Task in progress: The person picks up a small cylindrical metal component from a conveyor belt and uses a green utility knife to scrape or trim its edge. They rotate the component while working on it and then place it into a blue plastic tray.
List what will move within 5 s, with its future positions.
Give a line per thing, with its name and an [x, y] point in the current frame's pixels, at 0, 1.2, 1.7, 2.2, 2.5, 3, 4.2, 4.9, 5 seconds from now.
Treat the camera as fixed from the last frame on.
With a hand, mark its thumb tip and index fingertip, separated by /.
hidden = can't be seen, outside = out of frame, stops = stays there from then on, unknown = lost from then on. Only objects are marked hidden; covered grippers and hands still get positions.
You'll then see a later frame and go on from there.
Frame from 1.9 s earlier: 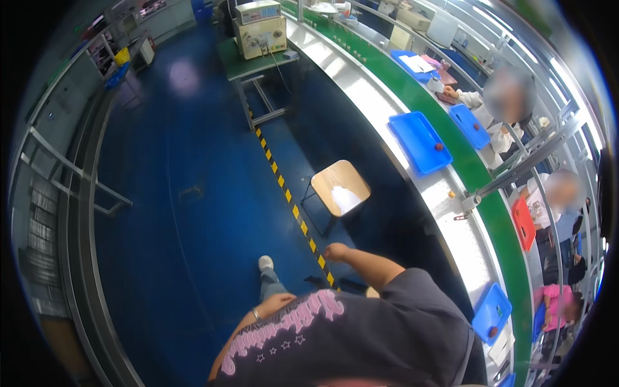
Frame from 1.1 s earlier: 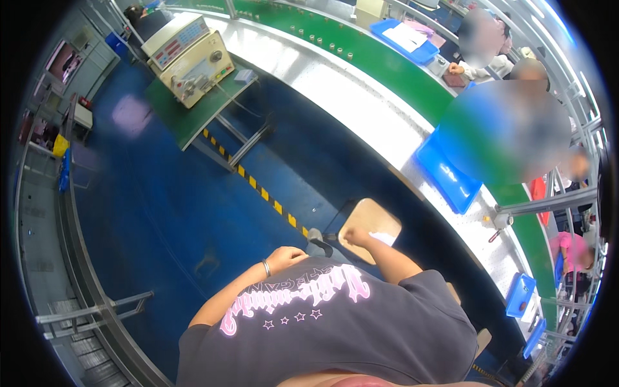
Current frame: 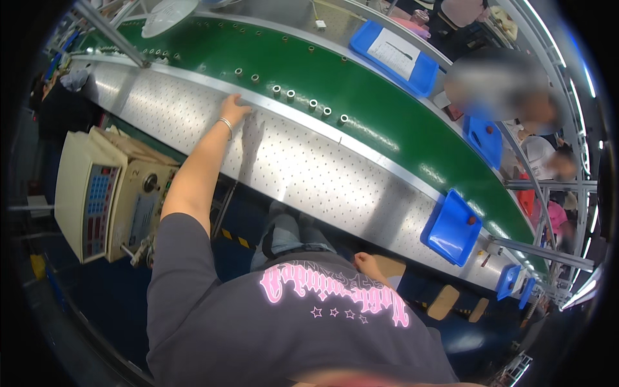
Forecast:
small metal cylinder with yellow band: [255, 78] [307, 126] [321, 153] [314, 145] [321, 169] [335, 213] [332, 250] [343, 275] [346, 290]
small metal cylinder: [239, 73] hidden [314, 154] [289, 144] [295, 135] [340, 219] [335, 257] [345, 283] [346, 299]
small metal cylinder: [313, 104] [313, 104] [313, 104] [313, 104] [313, 104] hidden hidden [333, 192] [331, 231]
left hand: [249, 108]/[239, 95] [306, 130]/[308, 127] [311, 164]/[323, 143] [285, 159]/[290, 140] [293, 146]/[297, 130] [320, 118]/[328, 112] [320, 122]/[328, 112] [330, 197]/[334, 192] [327, 231]/[333, 227]
right hand: [353, 256]/[353, 258] [310, 264]/[311, 267] [324, 199]/[328, 194] [304, 160]/[301, 153] [303, 162]/[300, 159] [331, 222]/[337, 214] [326, 254]/[333, 249] [334, 271]/[341, 268] [336, 284]/[343, 282]

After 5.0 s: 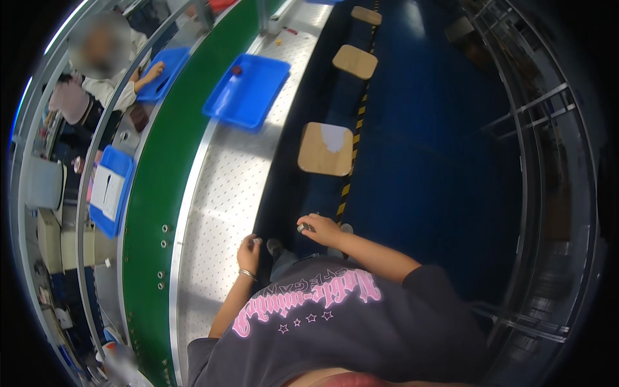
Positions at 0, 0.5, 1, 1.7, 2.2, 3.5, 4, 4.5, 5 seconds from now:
small metal cylinder with yellow band: [302, 227] [406, 178] [436, 116] [415, 27] outside outside stops
small metal cylinder: [309, 228] [410, 182] [440, 118] [418, 28] outside outside stops
small metal cylinder: [254, 241] [332, 193] [354, 111] [370, 42] outside outside outside outside outside
left hand: [258, 242]/[254, 236] [332, 189]/[329, 188] [381, 105]/[377, 104] [371, 42]/[368, 43] outside outside outside outside outside
right hand: [304, 232]/[301, 224] [408, 181]/[406, 174] [438, 116]/[436, 112] [417, 27]/[414, 25] outside outside outside outside outside

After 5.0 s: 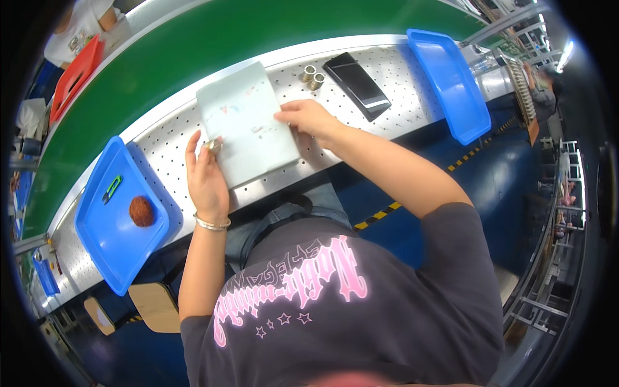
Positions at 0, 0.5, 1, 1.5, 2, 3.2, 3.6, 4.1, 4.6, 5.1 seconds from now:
small metal cylinder with yellow band: [316, 81] [316, 81] [316, 81] [320, 76] [274, 123] [242, 155] [244, 159] [233, 156] stops
small metal cylinder: [213, 146] [227, 142] [247, 100] stops
notebook with pale cover: [249, 124] [390, 90] [403, 90] stops
blue plastic tray: [120, 215] [120, 215] [120, 215] [117, 212] [143, 192] stops
left hand: [203, 148]/[200, 132] [232, 145]/[228, 129] [251, 112]/[245, 84] [178, 198]/[150, 181] [257, 159]/[252, 140] [229, 166]/[240, 148] [242, 168]/[244, 145] [237, 165]/[230, 144] stops
right hand: [275, 115]/[275, 116] [430, 93]/[424, 84] [405, 74]/[405, 63] [322, 83]/[325, 80] [287, 120]/[281, 119] [255, 150]/[246, 148] [254, 150]/[247, 147] [262, 142]/[258, 136] [261, 142]/[263, 137] [254, 147]/[255, 142]

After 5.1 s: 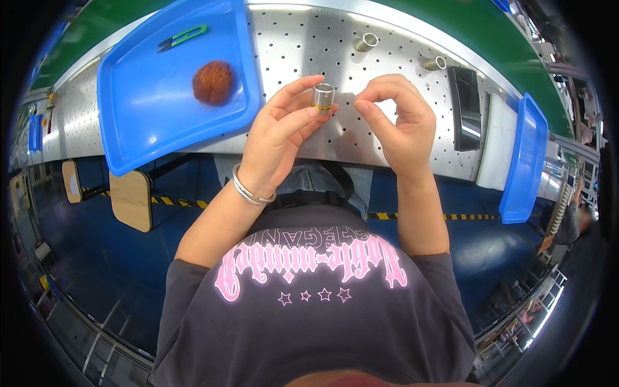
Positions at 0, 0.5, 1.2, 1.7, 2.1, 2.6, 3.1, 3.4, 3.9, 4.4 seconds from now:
small metal cylinder with yellow band: [323, 98] [326, 101] [333, 119] [318, 99] [322, 102] [320, 102] [327, 108] [332, 120] [320, 117] [242, 128]
left hand: [315, 108]/[320, 79] [316, 109]/[324, 84] [328, 121]/[332, 92] [303, 104]/[320, 81] [306, 106]/[320, 81] [304, 106]/[321, 82] [313, 116]/[322, 87] [335, 138]/[332, 101] [319, 132]/[320, 97] [231, 144]/[234, 107]
right hand: [357, 104]/[362, 100] [356, 108]/[360, 105] [336, 109]/[342, 104] [360, 112]/[360, 95] [337, 125]/[342, 118] [360, 113]/[364, 110] [369, 107]/[367, 99] [347, 114]/[340, 111] [337, 106]/[330, 101] [182, 40]/[185, 32]

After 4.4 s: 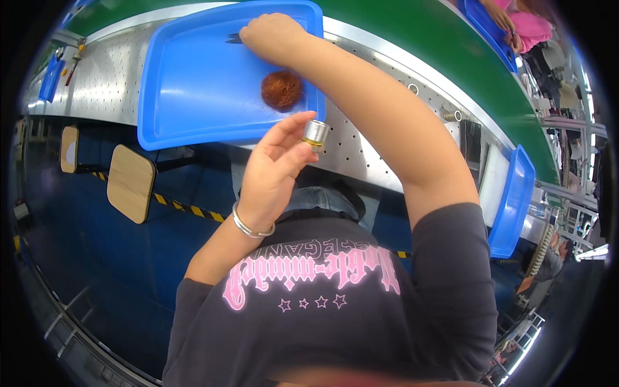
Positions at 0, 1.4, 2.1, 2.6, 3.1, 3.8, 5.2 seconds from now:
small metal cylinder with yellow band: [315, 135] [362, 136] [366, 147] [346, 130] [358, 129] stops
green-handled snips: [242, 38] [409, 130] [400, 112] [447, 123] [459, 129] [462, 133] [390, 144]
left hand: [306, 146]/[309, 116] [357, 145]/[349, 112] [357, 161]/[347, 110] [354, 145]/[348, 108] [355, 140]/[357, 110] [353, 137]/[359, 110] [357, 135]/[355, 110]
right hand: [251, 40]/[254, 33] [384, 134]/[380, 126] [378, 110]/[383, 112] [425, 117]/[412, 124] [439, 120]/[428, 126] [436, 126]/[427, 132] [381, 149]/[385, 135]

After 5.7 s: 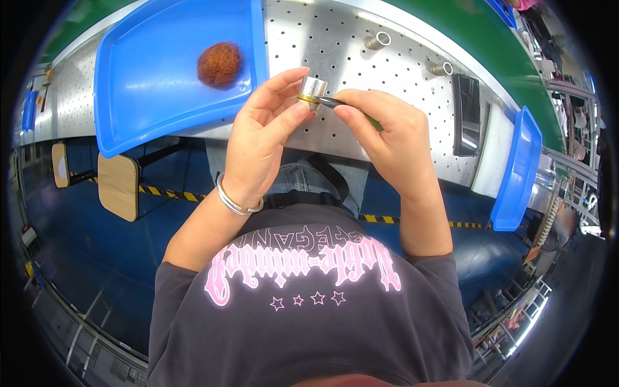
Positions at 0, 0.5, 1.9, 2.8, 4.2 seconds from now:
green-handled snips: [346, 107] [348, 109] [358, 81] [401, 82] [347, 101]
right hand: [339, 112]/[344, 102] [340, 111]/[343, 103] [335, 95]/[336, 92] [382, 92]/[370, 100] [322, 117]/[331, 105]

